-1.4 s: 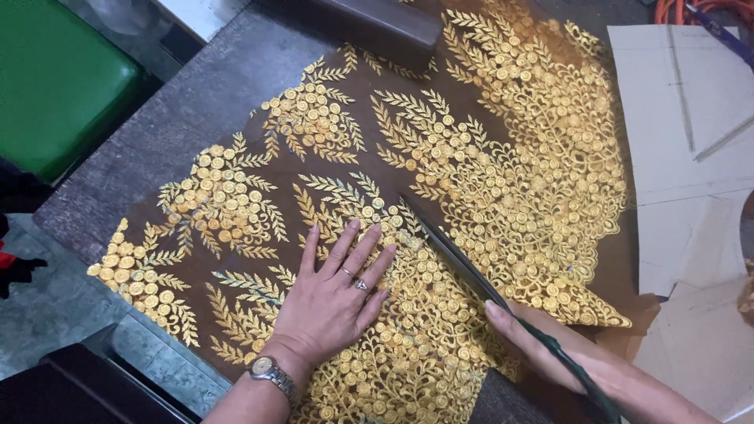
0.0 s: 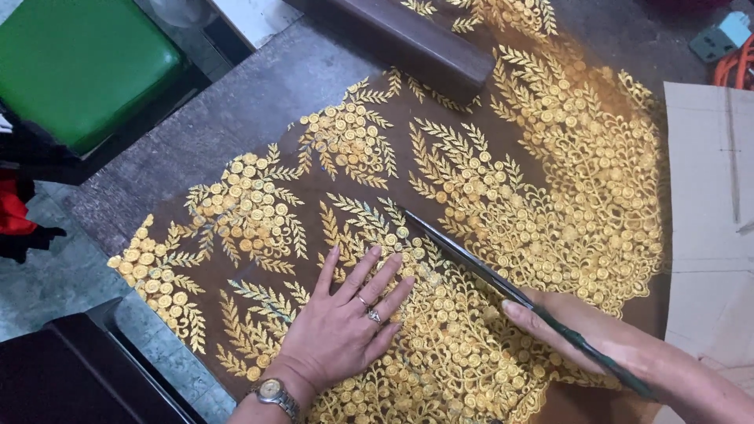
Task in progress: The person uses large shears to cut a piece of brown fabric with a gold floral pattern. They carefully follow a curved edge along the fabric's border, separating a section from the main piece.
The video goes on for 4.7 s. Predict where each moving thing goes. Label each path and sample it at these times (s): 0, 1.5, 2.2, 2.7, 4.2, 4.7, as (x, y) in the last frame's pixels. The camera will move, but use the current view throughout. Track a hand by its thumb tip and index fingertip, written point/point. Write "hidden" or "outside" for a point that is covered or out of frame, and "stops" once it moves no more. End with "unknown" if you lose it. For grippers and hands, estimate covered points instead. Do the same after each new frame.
large shears with dark green handles: (518, 297) (510, 288) (467, 261) (456, 255) (391, 221) (449, 242)
left hand: (404, 331)/(416, 277) (405, 328)/(417, 275) (404, 328)/(415, 276) (404, 333)/(415, 279) (398, 328)/(401, 295) (402, 332)/(412, 283)
right hand: (505, 310)/(526, 332) (538, 268)/(495, 287) (449, 268)/(461, 288) (427, 261)/(452, 284) (362, 211)/(386, 261) (413, 250)/(423, 256)

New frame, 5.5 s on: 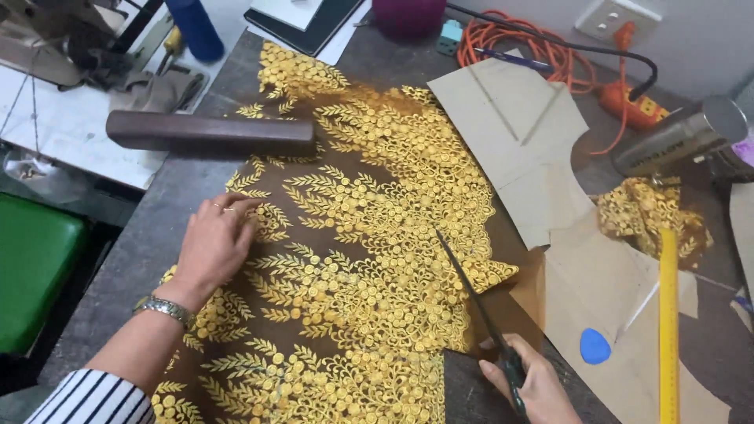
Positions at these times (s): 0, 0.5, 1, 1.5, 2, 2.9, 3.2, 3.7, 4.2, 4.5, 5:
large shears with dark green handles: (491, 330) (460, 343) (370, 373) (330, 384) outside outside outside outside outside outside outside
brown fabric with gold floral pattern: (353, 241) (338, 250) (338, 250) (338, 250) (338, 250) (333, 269) stops
left hand: (259, 224)/(261, 207) (239, 329)/(239, 285) (129, 340)/(134, 296) (85, 370)/(104, 339) (64, 362)/(87, 353) (74, 413)/(93, 392) (73, 422)/(92, 393) (86, 415)/(93, 390) (93, 406)/(92, 394) stops
right hand: (481, 363)/(485, 353) (452, 378)/(461, 377) (353, 398)/(370, 397) (316, 417)/(327, 417) outside outside outside outside outside outside outside

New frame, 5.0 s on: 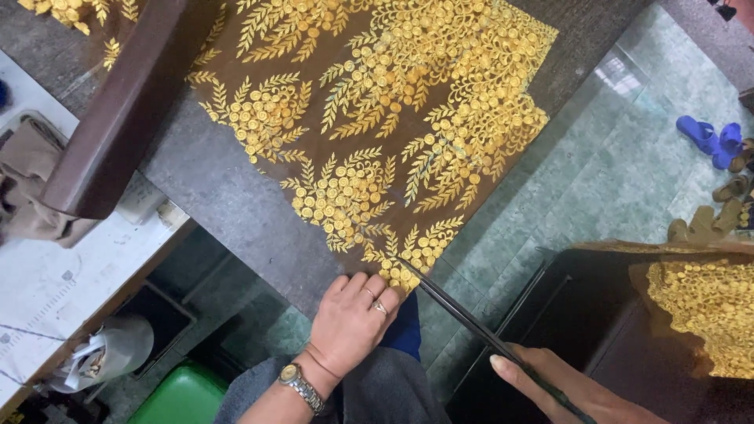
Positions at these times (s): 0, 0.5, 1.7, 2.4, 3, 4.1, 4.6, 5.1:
large shears with dark green handles: (492, 342) (495, 344) hidden (464, 324) (442, 300) (422, 284) (430, 288) (405, 267)
brown fabric with gold floral pattern: (363, 65) (362, 65) (359, 67) (358, 69) (357, 68) (353, 64) (346, 65) (346, 60)
left hand: (400, 294)/(393, 295) (400, 295)/(393, 295) (399, 298)/(392, 302) (398, 299)/(391, 302) (397, 301)/(391, 303) (395, 303)/(388, 304) (389, 317)/(380, 298) (300, 219)/(294, 205)

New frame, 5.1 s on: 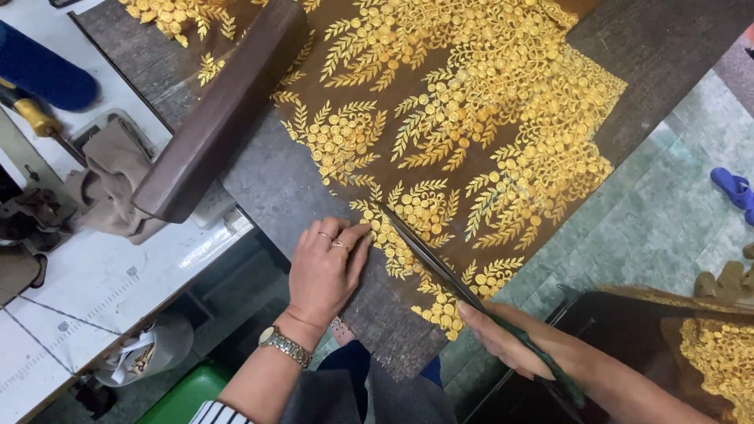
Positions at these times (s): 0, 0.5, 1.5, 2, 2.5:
large shears with dark green handles: (471, 299) (467, 294) (454, 271) (455, 268) (435, 254)
right hand: (462, 310)/(470, 343) (457, 304)/(433, 305) (439, 278)/(428, 274) (439, 277)/(428, 287) (414, 259)/(445, 290)

